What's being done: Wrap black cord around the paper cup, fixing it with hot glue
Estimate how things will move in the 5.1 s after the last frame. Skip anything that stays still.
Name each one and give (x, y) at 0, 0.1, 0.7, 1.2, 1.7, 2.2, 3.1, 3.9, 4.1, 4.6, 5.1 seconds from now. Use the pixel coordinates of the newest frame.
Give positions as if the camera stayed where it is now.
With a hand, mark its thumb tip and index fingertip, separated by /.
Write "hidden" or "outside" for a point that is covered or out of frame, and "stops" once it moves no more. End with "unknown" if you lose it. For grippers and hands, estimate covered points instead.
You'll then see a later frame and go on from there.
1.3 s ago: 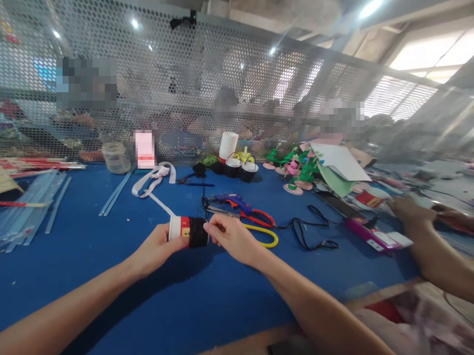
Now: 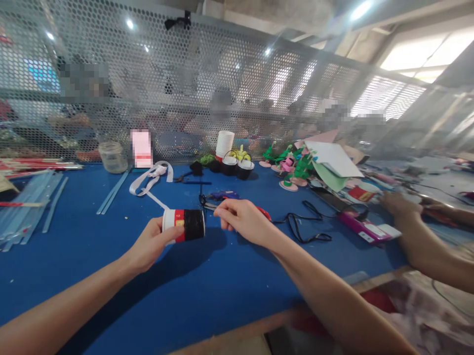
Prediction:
red and white paper cup wrapped in black cord: (184, 225) (188, 229) (185, 235) (187, 235) (194, 247) (193, 243) (188, 237) (185, 237) stops
blue hot glue gun: (229, 196) (229, 196) (229, 196) (229, 196) (229, 196) (229, 196) (237, 189) (223, 226) (223, 227) stops
left hand: (187, 227)/(189, 226) (190, 236)/(189, 242) (188, 220)/(191, 230) (189, 225)/(184, 240) (196, 239)/(185, 259) (192, 230)/(180, 250) (186, 223)/(177, 244) (187, 219)/(187, 239) (186, 220)/(186, 240) (186, 221)/(190, 237) (186, 222)/(187, 240)
right hand: (218, 209)/(219, 218) (208, 210)/(214, 228) (195, 245)/(206, 249) (203, 224)/(208, 230) (203, 228)/(192, 225) (232, 189)/(235, 200) (231, 201)/(231, 204) (223, 239)/(229, 242) (224, 240)/(232, 245) stops

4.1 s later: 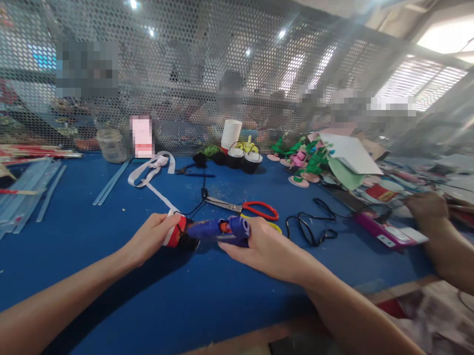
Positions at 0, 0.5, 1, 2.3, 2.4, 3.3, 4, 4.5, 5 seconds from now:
blue hot glue gun: (225, 229) (224, 232) (224, 233) (228, 223) (228, 226) (229, 217) (230, 219) (229, 223) (226, 234)
left hand: (184, 215)/(183, 237) (184, 217)/(188, 233) (184, 218)/(185, 237) (184, 220)/(174, 239) stops

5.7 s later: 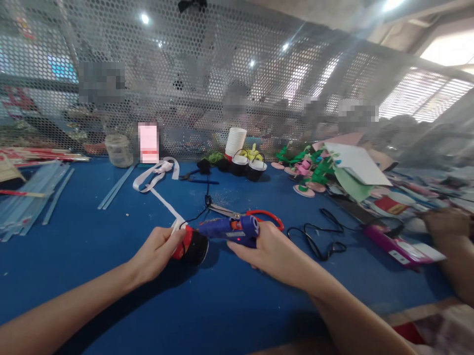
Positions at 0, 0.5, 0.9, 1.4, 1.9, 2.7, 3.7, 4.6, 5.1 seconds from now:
red and white paper cup wrapped in black cord: (190, 244) (190, 244) (189, 244) (190, 245) (192, 248) (197, 251) (196, 252) (193, 236) (190, 249)
blue hot glue gun: (233, 229) (241, 202) (240, 186) (248, 198) stops
left hand: (188, 227)/(177, 252) (187, 229)/(178, 254) (187, 229)/(177, 254) (189, 230)/(178, 255) (191, 232)/(182, 254) (195, 239)/(188, 259) (192, 246)/(174, 267) (190, 239)/(189, 253) (199, 241)/(192, 249)
right hand: (232, 243)/(241, 249) (235, 215)/(238, 214) (240, 186)/(245, 197) (199, 204)/(202, 228) (197, 210)/(201, 216) (204, 209)/(209, 218) (196, 222)/(203, 231) (205, 232)/(195, 230) (198, 256)/(187, 229)

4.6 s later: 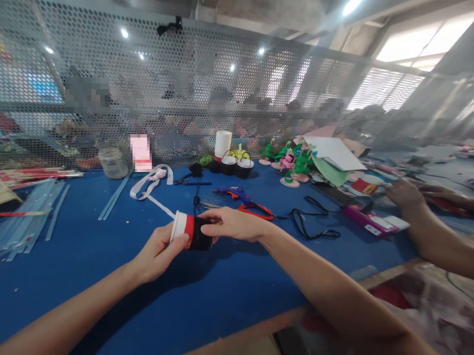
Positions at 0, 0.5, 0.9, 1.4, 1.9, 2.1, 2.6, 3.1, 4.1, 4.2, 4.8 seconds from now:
red and white paper cup wrapped in black cord: (191, 232) (190, 244) (191, 245) (190, 241) (190, 241) (189, 239) stops
black cord: (196, 205) (194, 203) (191, 204) (191, 203) (191, 201) (189, 203) stops
blue hot glue gun: (235, 193) (235, 193) (235, 193) (235, 193) (234, 191) (231, 180) (223, 218) (221, 232) (219, 245) (220, 241) (223, 233)
left hand: (189, 235)/(190, 248) (198, 236)/(192, 245) (198, 235)/(187, 249) (190, 226)/(187, 244) (189, 229)/(188, 250) (186, 226)/(183, 248) (182, 222)/(181, 238) (182, 224)/(187, 237) (183, 223)/(184, 237) (182, 223)/(185, 238) (183, 225)/(186, 241)
right hand: (202, 226)/(193, 227) (196, 247)/(186, 228) (221, 196)/(192, 218) (232, 187)/(232, 202) (234, 191)/(235, 187) (236, 192)/(237, 186) (221, 234)/(223, 238) (223, 243)/(231, 247) (226, 251)/(226, 255) (226, 249)/(228, 254) (228, 242)/(234, 246)

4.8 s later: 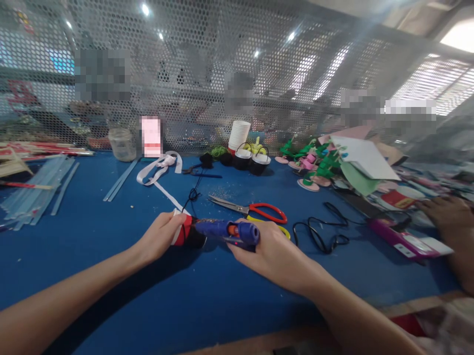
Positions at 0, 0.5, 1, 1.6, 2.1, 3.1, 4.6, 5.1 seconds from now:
blue hot glue gun: (233, 232) (233, 230) (236, 227) (237, 224) (238, 226) (234, 236) (241, 189) (239, 188)
right hand: (236, 242)/(243, 247) (238, 243)/(245, 249) (238, 241)/(244, 249) (235, 239)/(241, 246) (236, 239)/(242, 247) (238, 247)/(244, 252) (240, 200)/(242, 198) (241, 182)/(246, 191)

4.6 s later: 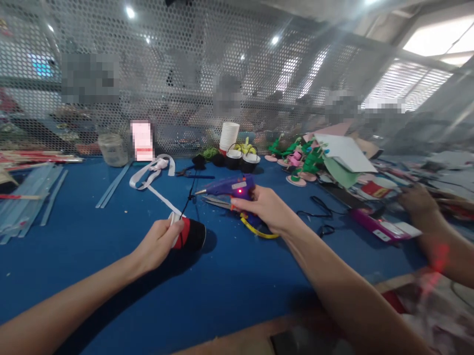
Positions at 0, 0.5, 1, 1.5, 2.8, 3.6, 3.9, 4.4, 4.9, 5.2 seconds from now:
red and white paper cup wrapped in black cord: (187, 233) (186, 233) (189, 238) (190, 242) (198, 247) (190, 227) (193, 230) (196, 246) (199, 256) (198, 254)
black cord: (190, 196) (192, 197) (192, 200) (207, 206) (200, 207) (196, 197) (199, 201) (200, 208) (199, 210) (188, 210)
left hand: (184, 219)/(179, 240) (184, 223)/(185, 240) (191, 234)/(183, 252) (191, 223)/(189, 238) (195, 236)/(184, 257) (182, 224)/(186, 237) (190, 221)/(194, 230) (203, 237)/(193, 249) (202, 235)/(193, 256) (204, 238)/(187, 255)
right hand: (232, 199)/(234, 198) (234, 182)/(238, 190) (182, 212)/(187, 219) (206, 197)/(209, 205) (195, 216)/(201, 224) (204, 213)/(198, 213) (204, 243)/(198, 218) (206, 211)/(201, 217) (205, 208)/(203, 215) (198, 222)/(183, 230)

